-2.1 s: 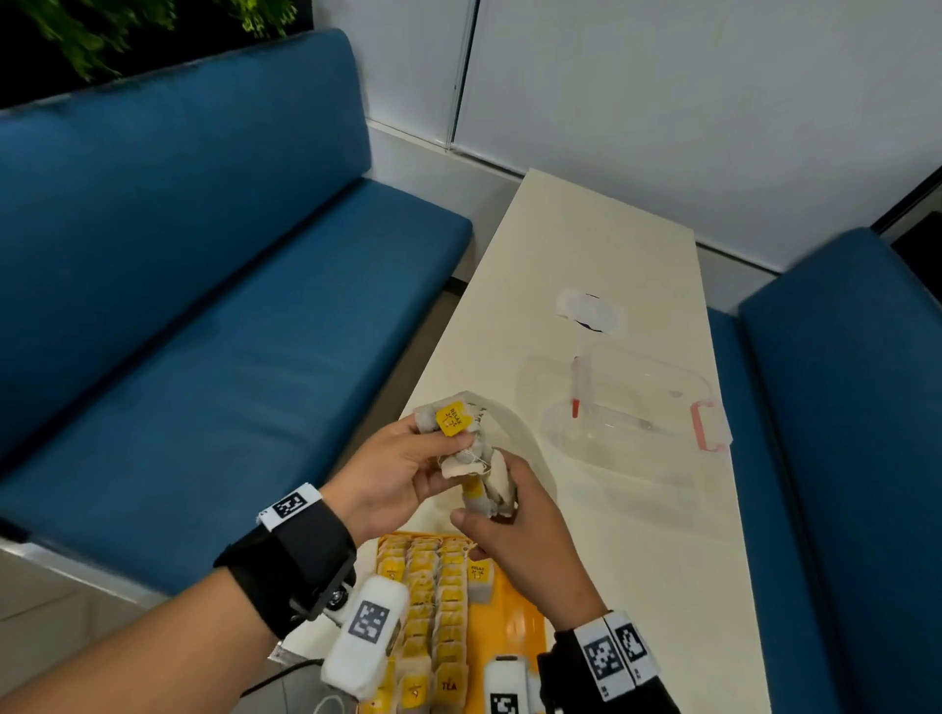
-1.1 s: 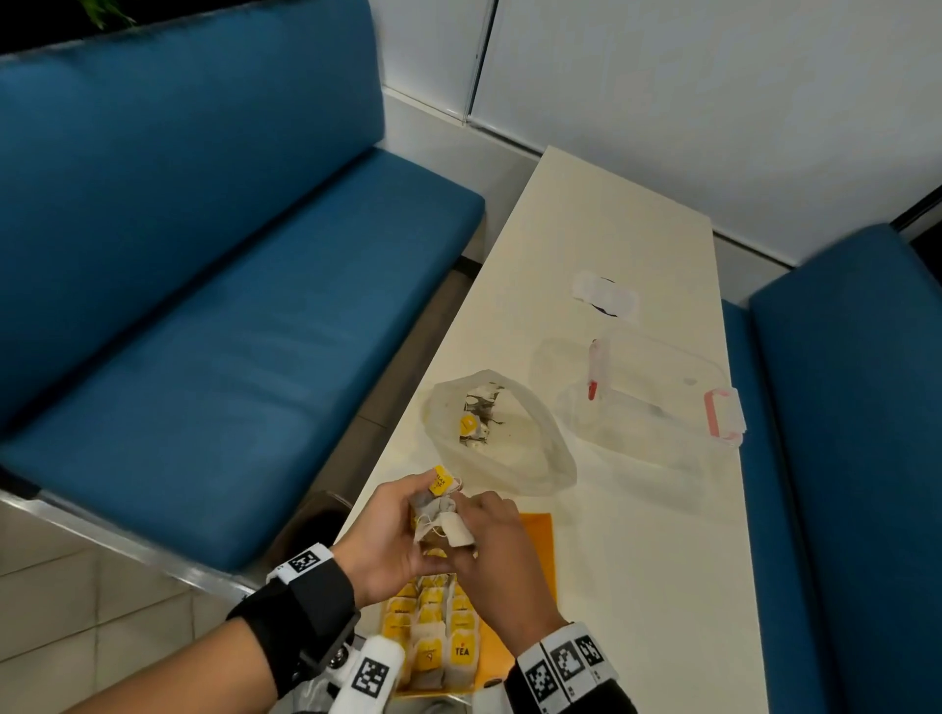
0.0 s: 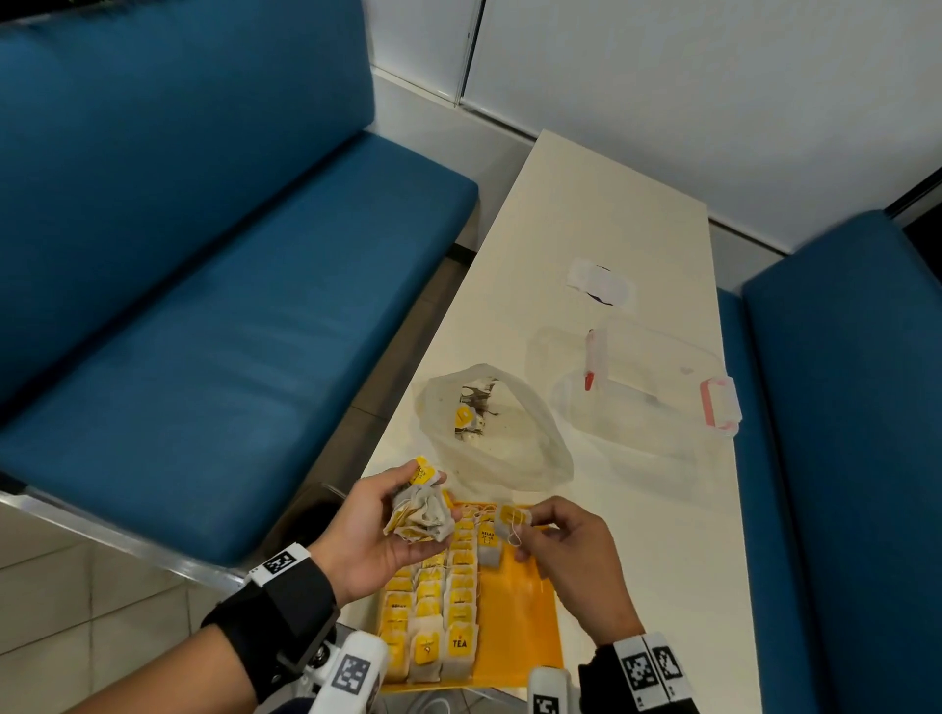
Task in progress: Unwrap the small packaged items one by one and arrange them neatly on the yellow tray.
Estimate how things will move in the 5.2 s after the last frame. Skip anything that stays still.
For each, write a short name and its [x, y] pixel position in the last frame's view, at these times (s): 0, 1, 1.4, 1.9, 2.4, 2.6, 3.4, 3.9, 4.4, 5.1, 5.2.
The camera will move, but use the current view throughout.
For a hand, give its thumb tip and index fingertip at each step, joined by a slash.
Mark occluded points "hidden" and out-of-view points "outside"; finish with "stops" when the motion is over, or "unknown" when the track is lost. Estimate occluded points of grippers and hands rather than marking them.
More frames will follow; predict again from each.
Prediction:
bunch of tea bags with yellow tags: [419, 511] [417, 515] [416, 512] [413, 524] [414, 528] [424, 535] [415, 537] [416, 523] stops
tea bag with yellow tag: [514, 523] [493, 558] [486, 544] [485, 540] [483, 541] [483, 541] [483, 541] [483, 541] hidden hidden hidden
tea bag with yellow tag: hidden hidden hidden [424, 482] [426, 487] [438, 492] [486, 492] [492, 575] [488, 553] [484, 544] [483, 543]
left hand: [421, 468]/[451, 479] [417, 469]/[444, 484] [414, 466]/[443, 483] [422, 474]/[447, 496] [424, 467]/[449, 503] [425, 458]/[463, 503] [446, 510]/[453, 502] [441, 489]/[447, 473] [446, 489]/[447, 480] stops
right hand: [517, 529]/[521, 530] [508, 562]/[500, 558] [495, 548]/[495, 543] [498, 537]/[496, 538] [500, 516]/[498, 522] [458, 490]/[462, 495] [494, 488]/[490, 484] [509, 563]/[495, 559] [485, 567]/[497, 539] [493, 552]/[486, 549] [489, 554]/[486, 550]

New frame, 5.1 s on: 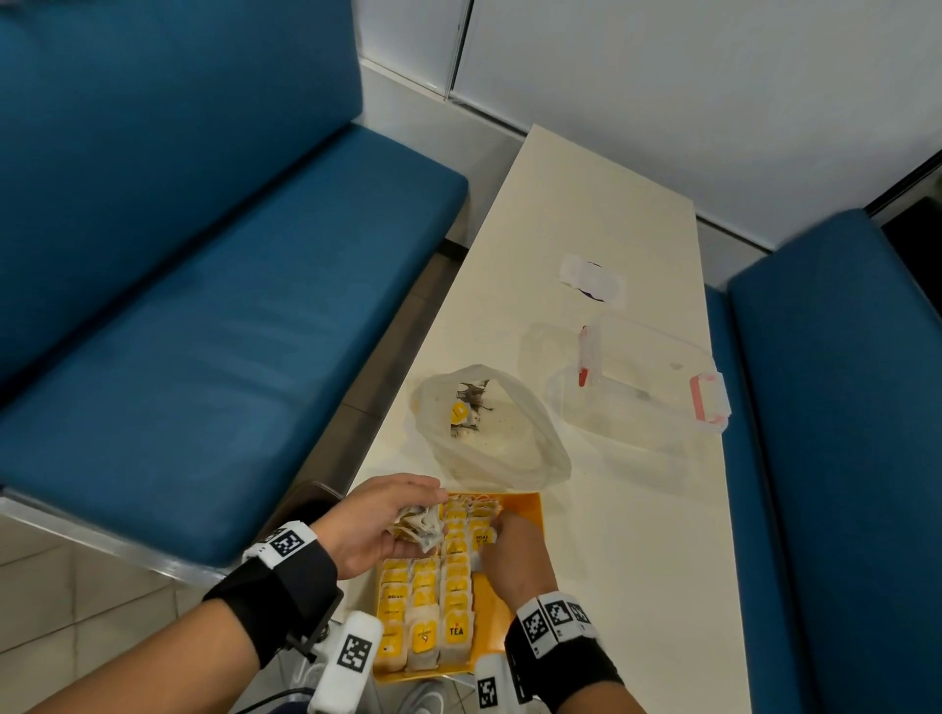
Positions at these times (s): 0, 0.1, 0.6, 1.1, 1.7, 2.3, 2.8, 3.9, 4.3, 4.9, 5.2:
bunch of tea bags with yellow tags: [417, 527] [416, 524] [410, 498] [407, 501] [406, 510] [408, 517] [414, 521] [409, 519] [413, 524] [403, 526] [399, 527]
tea bag with yellow tag: hidden hidden hidden [442, 486] [474, 467] [495, 439] [467, 494] [491, 578] [478, 568] [470, 559] [471, 564]
left hand: [449, 496]/[447, 483] [446, 492]/[448, 482] [420, 463]/[448, 463] [411, 464]/[443, 460] [418, 469]/[442, 470] [427, 480]/[440, 474] [438, 495]/[442, 480] [429, 492]/[439, 470] [432, 496]/[434, 470] [427, 501]/[434, 477] [416, 506]/[432, 491]
right hand: [490, 548]/[483, 544] [486, 550]/[484, 546] [461, 538]/[458, 509] [442, 515]/[448, 515] [482, 458]/[485, 457] [501, 436]/[497, 413] [474, 490]/[464, 462] [503, 563]/[500, 559] [486, 568]/[485, 555] [474, 552]/[477, 539] [475, 522]/[472, 519]

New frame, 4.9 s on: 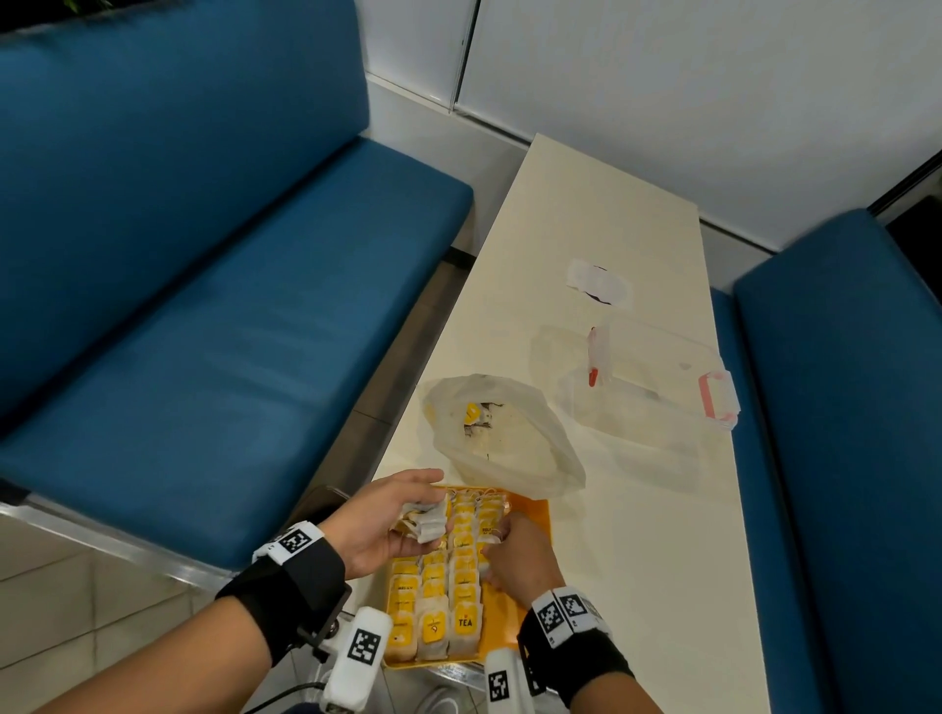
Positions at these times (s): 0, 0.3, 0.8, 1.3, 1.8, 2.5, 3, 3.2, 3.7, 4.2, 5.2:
bunch of tea bags with yellow tags: [422, 521] [419, 522] [427, 525] [426, 534] [428, 540] [424, 531] [423, 529] [422, 528] [424, 523] [427, 506] [441, 508]
tea bag with yellow tag: hidden hidden [462, 520] [466, 509] [483, 496] [511, 544] [491, 565] stops
left hand: [445, 497]/[451, 475] [435, 502]/[449, 487] [445, 515]/[464, 487] [455, 500]/[476, 488] [477, 508]/[478, 503] [461, 495]/[453, 467] [457, 494]/[451, 466] [456, 493]/[451, 467] [456, 488]/[461, 483] [457, 476]/[466, 487] [467, 478]/[472, 475]
right hand: [491, 549]/[493, 535] [492, 518]/[488, 515] [468, 515]/[460, 500] [468, 508]/[476, 507] [494, 487]/[491, 470] [517, 539]/[514, 536] [498, 564]/[494, 555] [498, 561]/[497, 551] [492, 535]/[496, 512] [426, 546]/[421, 524] [508, 472]/[510, 471]

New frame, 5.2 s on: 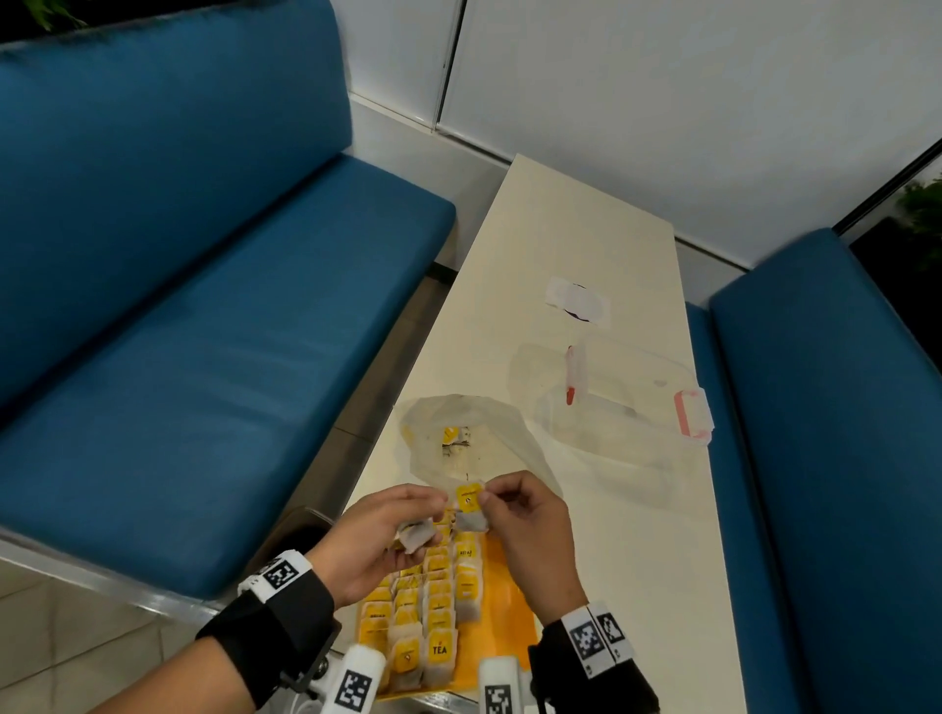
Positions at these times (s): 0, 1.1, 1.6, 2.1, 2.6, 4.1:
bunch of tea bags with yellow tags: [415, 534] [352, 518] [351, 521] [352, 519] [393, 530] [396, 521]
tea bag with yellow tag: [469, 504] [477, 615] [463, 608] [459, 600] hidden hidden
left hand: [442, 503]/[447, 499] [382, 525]/[381, 501] [377, 528]/[378, 501] [379, 528]/[376, 498] [412, 478]/[423, 500] [428, 501]/[428, 499]
right hand: [483, 496]/[485, 495] [494, 592]/[487, 598] [472, 590]/[473, 582] [466, 591]/[469, 579] [410, 543]/[408, 515] [424, 540]/[415, 507]

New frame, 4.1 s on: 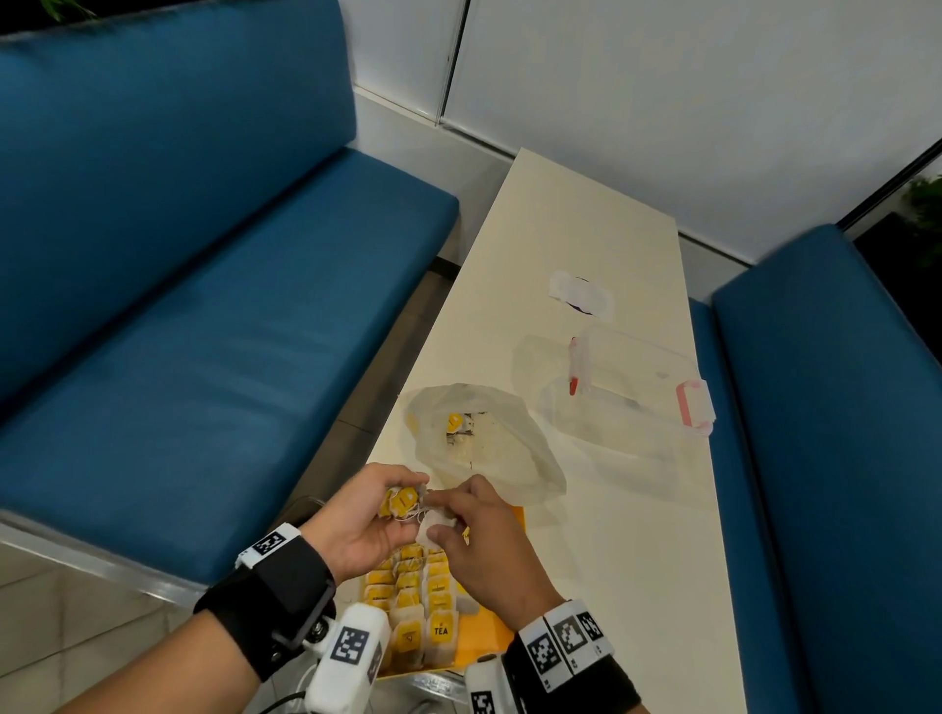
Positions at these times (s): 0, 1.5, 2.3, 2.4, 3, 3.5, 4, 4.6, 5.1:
bunch of tea bags with yellow tags: [402, 504] [411, 547] [401, 544] [400, 544] [404, 524] [411, 540] [419, 532] [402, 529] [394, 516]
tea bag with yellow tag: [436, 523] [455, 528] [468, 595] stops
tea bag with yellow tag: hidden hidden hidden hidden hidden hidden hidden [450, 502] [477, 520]
left hand: [433, 484]/[433, 483] [450, 514]/[453, 524] [430, 510]/[425, 486] [431, 510]/[428, 488] [422, 480]/[441, 504] [416, 473]/[446, 512] [434, 481]/[459, 518] [450, 512]/[448, 512] [431, 494]/[431, 492]
right hand: [430, 523]/[420, 491] [463, 526]/[468, 519] [480, 598]/[472, 574] [478, 596]/[474, 572] [466, 540]/[461, 526] [420, 534]/[401, 519] [427, 527]/[423, 503] [455, 505]/[463, 496] [486, 523]/[488, 519]

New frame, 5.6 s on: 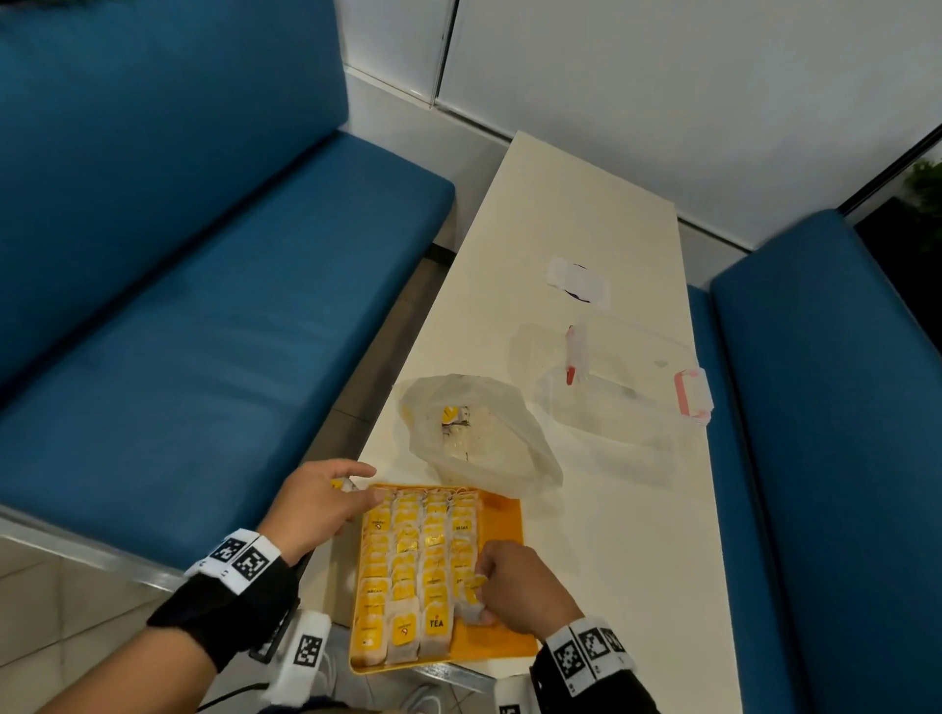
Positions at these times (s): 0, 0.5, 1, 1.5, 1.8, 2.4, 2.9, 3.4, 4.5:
bunch of tea bags with yellow tags: [343, 484] [349, 490] [346, 488] [372, 484] [409, 517] [402, 499] [399, 490] [342, 481] [344, 493]
tea bag with yellow tag: hidden hidden hidden hidden [413, 523] [445, 495] [452, 485] [478, 581] [462, 611]
left hand: [384, 492]/[377, 472] [383, 496]/[382, 479] [379, 493]/[378, 478] [372, 420]/[405, 458] [414, 449]/[446, 490] [449, 499]/[455, 502] [445, 497]/[449, 487] [386, 492]/[377, 471] [383, 498]/[381, 486]
right hand: [491, 585]/[477, 579] [483, 602]/[472, 579] [470, 606]/[476, 562] [453, 528]/[458, 504] [417, 524]/[392, 486] [457, 480]/[458, 481] [463, 482]/[466, 480] [488, 569]/[486, 567] [481, 610]/[471, 593]

